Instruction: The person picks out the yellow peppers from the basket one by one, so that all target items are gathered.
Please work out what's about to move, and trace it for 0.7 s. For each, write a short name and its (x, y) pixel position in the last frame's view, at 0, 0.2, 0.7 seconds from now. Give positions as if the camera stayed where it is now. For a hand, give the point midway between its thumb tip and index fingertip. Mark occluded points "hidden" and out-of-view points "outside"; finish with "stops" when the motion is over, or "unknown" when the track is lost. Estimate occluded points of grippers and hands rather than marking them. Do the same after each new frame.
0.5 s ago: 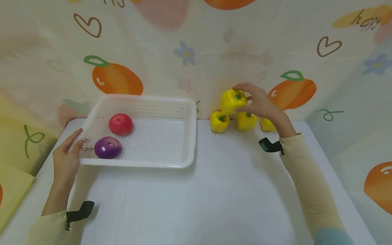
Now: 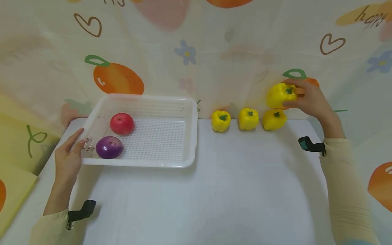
yellow bell pepper: (282, 95) (299, 100) (301, 119)
right hand: (278, 93) (296, 97) (297, 116)

